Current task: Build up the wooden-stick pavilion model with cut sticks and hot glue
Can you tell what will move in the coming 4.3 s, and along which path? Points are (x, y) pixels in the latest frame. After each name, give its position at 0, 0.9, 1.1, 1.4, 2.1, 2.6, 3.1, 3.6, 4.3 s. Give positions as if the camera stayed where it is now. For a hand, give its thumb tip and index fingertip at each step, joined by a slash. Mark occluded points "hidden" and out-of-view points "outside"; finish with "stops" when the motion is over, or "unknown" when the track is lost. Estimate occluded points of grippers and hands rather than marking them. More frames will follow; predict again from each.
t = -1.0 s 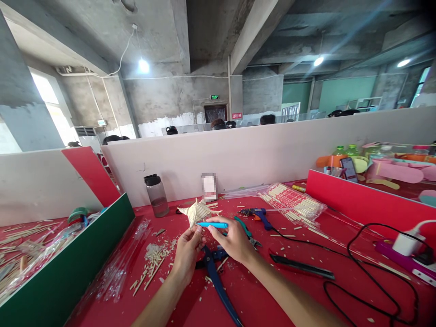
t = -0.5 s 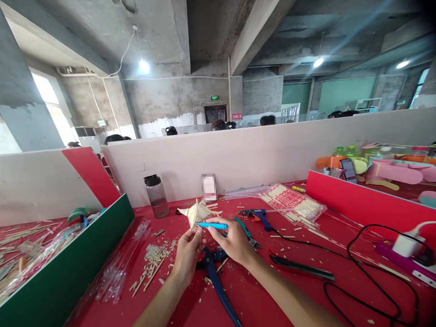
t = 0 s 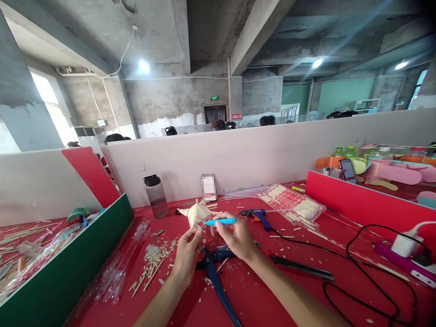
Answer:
light blue craft knife: (221, 222) (225, 240) (225, 240) (227, 235) (224, 231) (234, 226) (227, 233) (220, 243) (248, 214)
short wooden stick piece: (198, 228) (194, 224) (194, 223) (198, 231) (204, 233) (199, 230) (201, 230) (208, 238) (206, 237)
left hand: (203, 229)/(202, 232) (202, 224)/(200, 228) (201, 224)/(199, 228) (205, 234)/(202, 239) (211, 237)/(206, 238) (204, 234)/(202, 236) (205, 234)/(202, 237) (211, 241)/(207, 242) (209, 240)/(206, 244)
right hand: (216, 222)/(213, 221) (223, 246)/(218, 248) (222, 246)/(218, 248) (222, 245)/(218, 244) (215, 238)/(215, 236) (230, 222)/(224, 225) (225, 235)/(221, 234) (215, 248)/(210, 247) (240, 214)/(238, 216)

